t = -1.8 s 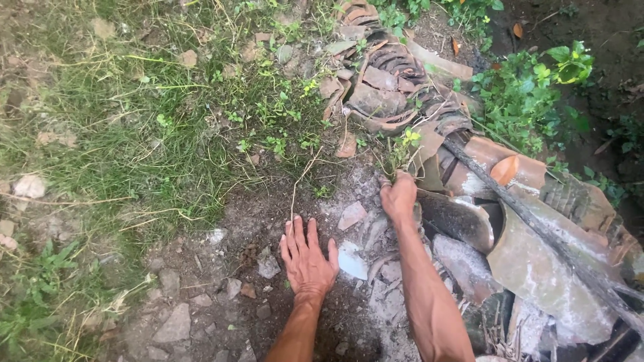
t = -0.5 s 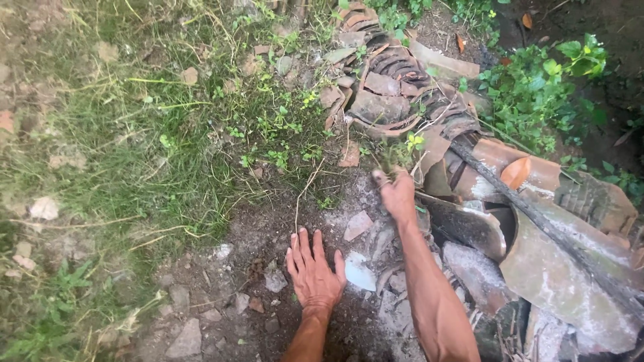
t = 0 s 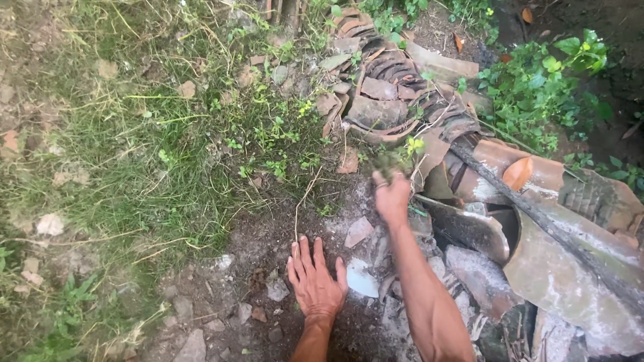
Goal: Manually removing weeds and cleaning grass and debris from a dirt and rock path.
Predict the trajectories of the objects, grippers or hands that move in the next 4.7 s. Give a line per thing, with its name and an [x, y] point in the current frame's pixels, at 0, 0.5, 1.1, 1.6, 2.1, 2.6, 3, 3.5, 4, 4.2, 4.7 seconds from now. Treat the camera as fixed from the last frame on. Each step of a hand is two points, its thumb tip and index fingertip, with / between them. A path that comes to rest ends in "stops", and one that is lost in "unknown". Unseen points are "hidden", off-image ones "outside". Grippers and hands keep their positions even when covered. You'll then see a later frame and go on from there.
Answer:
bunch of pulled grass and weeds: [387, 162] [377, 161] [396, 166] [366, 165] [386, 159] [375, 154] [398, 156] [383, 153] [394, 151] [391, 149] [419, 158]
right hand: [376, 175]/[382, 169] [356, 179]/[367, 171] [383, 169]/[388, 161] [349, 181]/[362, 176] [372, 166]/[378, 161] [366, 162]/[371, 163] [388, 160]/[395, 158] [383, 171]/[385, 161] [380, 157]/[393, 163] [374, 153]/[389, 166] [399, 157]/[409, 151]

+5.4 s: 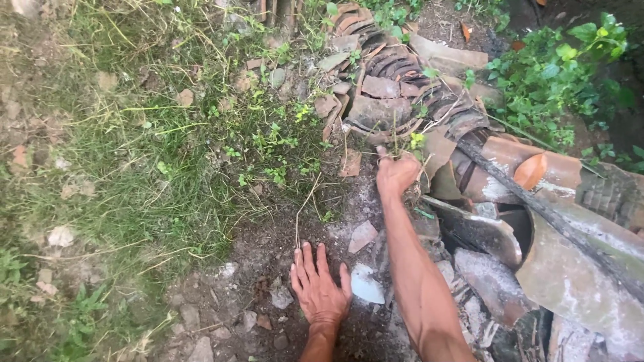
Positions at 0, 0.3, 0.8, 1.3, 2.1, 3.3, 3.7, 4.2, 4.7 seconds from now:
bunch of pulled grass and weeds: [396, 147] [398, 149] [416, 160] [320, 218] [230, 264] [105, 345] outside hidden hidden
left hand: [342, 266]/[318, 244] [341, 265]/[318, 243] [341, 267]/[318, 244] [326, 258]/[298, 233] [215, 258]/[241, 260] [97, 336]/[134, 332] outside outside [233, 313]/[220, 292]
right hand: [379, 150]/[395, 160] [387, 150]/[395, 153] [396, 162]/[406, 156] [318, 229]/[321, 216] [243, 328]/[224, 314] outside/[139, 312] [232, 290]/[230, 261] [251, 310]/[247, 295] [247, 300]/[251, 297]

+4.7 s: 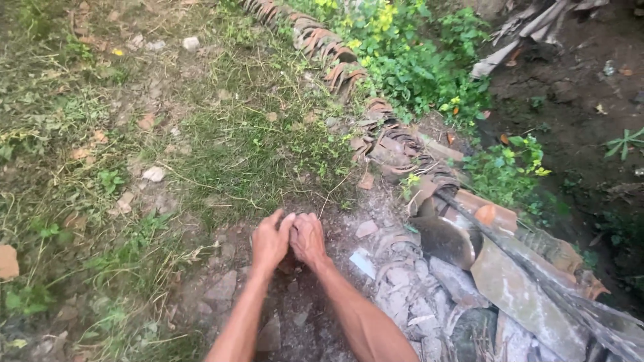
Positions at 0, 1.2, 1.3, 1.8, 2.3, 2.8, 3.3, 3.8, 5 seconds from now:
left hand: [289, 216]/[277, 210] [218, 226]/[216, 224] [202, 233]/[200, 233] [253, 223]/[236, 217] [355, 235]/[342, 218] [360, 228]/[344, 213] [361, 228]/[344, 214] [361, 230]/[345, 216] [362, 233]/[345, 219]
right hand: [291, 224]/[292, 226] [299, 231]/[308, 222] [301, 229]/[310, 221] [335, 216]/[334, 217] [403, 221]/[405, 221] [398, 207]/[408, 202] [409, 203]/[409, 205] [400, 200]/[403, 201] [410, 211]/[414, 207]

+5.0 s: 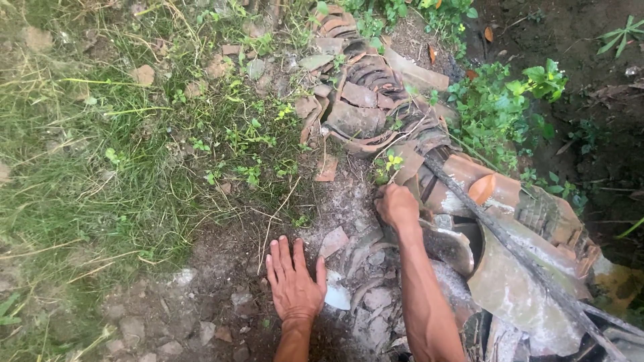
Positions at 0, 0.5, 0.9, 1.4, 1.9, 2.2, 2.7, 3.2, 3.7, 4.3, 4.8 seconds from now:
weed sprig with yellow-green leaves: [391, 163] [392, 164] [380, 171] [402, 191] [430, 179] [402, 153] [360, 155] [343, 153] [371, 153] [350, 138] [349, 150]
right hand: [379, 202]/[385, 194] [399, 185]/[399, 179] [371, 182]/[377, 184] [384, 187]/[386, 187] [410, 175]/[412, 173] [393, 169]/[396, 168] [356, 175]/[359, 170] [333, 166]/[347, 161] [352, 168]/[350, 170] [328, 153]/[341, 146] [335, 155]/[340, 152]

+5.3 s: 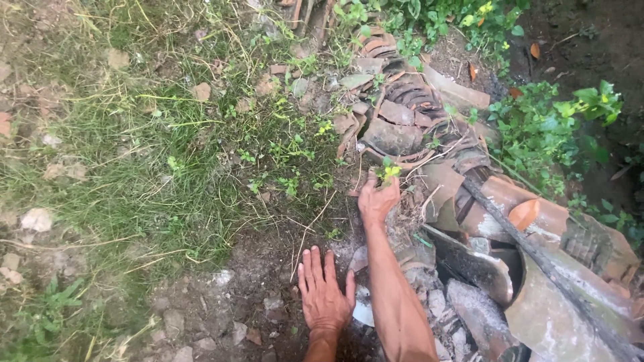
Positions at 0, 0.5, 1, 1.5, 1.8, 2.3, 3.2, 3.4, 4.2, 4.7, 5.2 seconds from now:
weed sprig with yellow-green leaves: [389, 172] [367, 161] [395, 179] [398, 164] [435, 189] [402, 178] [390, 165] [373, 167] [417, 164] [367, 188] [359, 191]
right hand: [373, 174]/[385, 174] [365, 171]/[370, 162] [372, 170]/[377, 169] [374, 164]/[367, 168] [408, 182]/[399, 182] [385, 193]/[387, 189] [379, 182]/[386, 175] [363, 189]/[371, 182] [402, 200]/[412, 197] [360, 219]/[361, 202] [367, 216]/[366, 207]

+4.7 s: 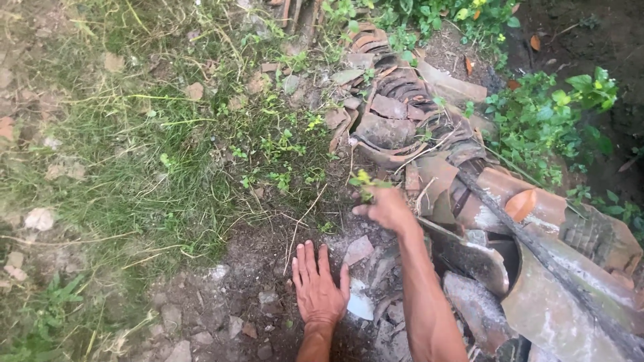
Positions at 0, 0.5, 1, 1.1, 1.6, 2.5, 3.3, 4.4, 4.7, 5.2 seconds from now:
weed sprig with yellow-green leaves: [362, 181] [355, 185] [352, 183] [343, 188] [367, 178] [332, 203] [346, 191] [399, 184] [363, 178] [354, 175]
right hand: [355, 212]/[356, 196] [363, 209]/[362, 200] [349, 207]/[353, 195] [346, 211]/[351, 196] [354, 197]/[354, 188] [348, 214]/[346, 208] [352, 208]/[350, 197] [361, 188]/[368, 185] [342, 192]/[353, 184] [343, 186]/[353, 184]

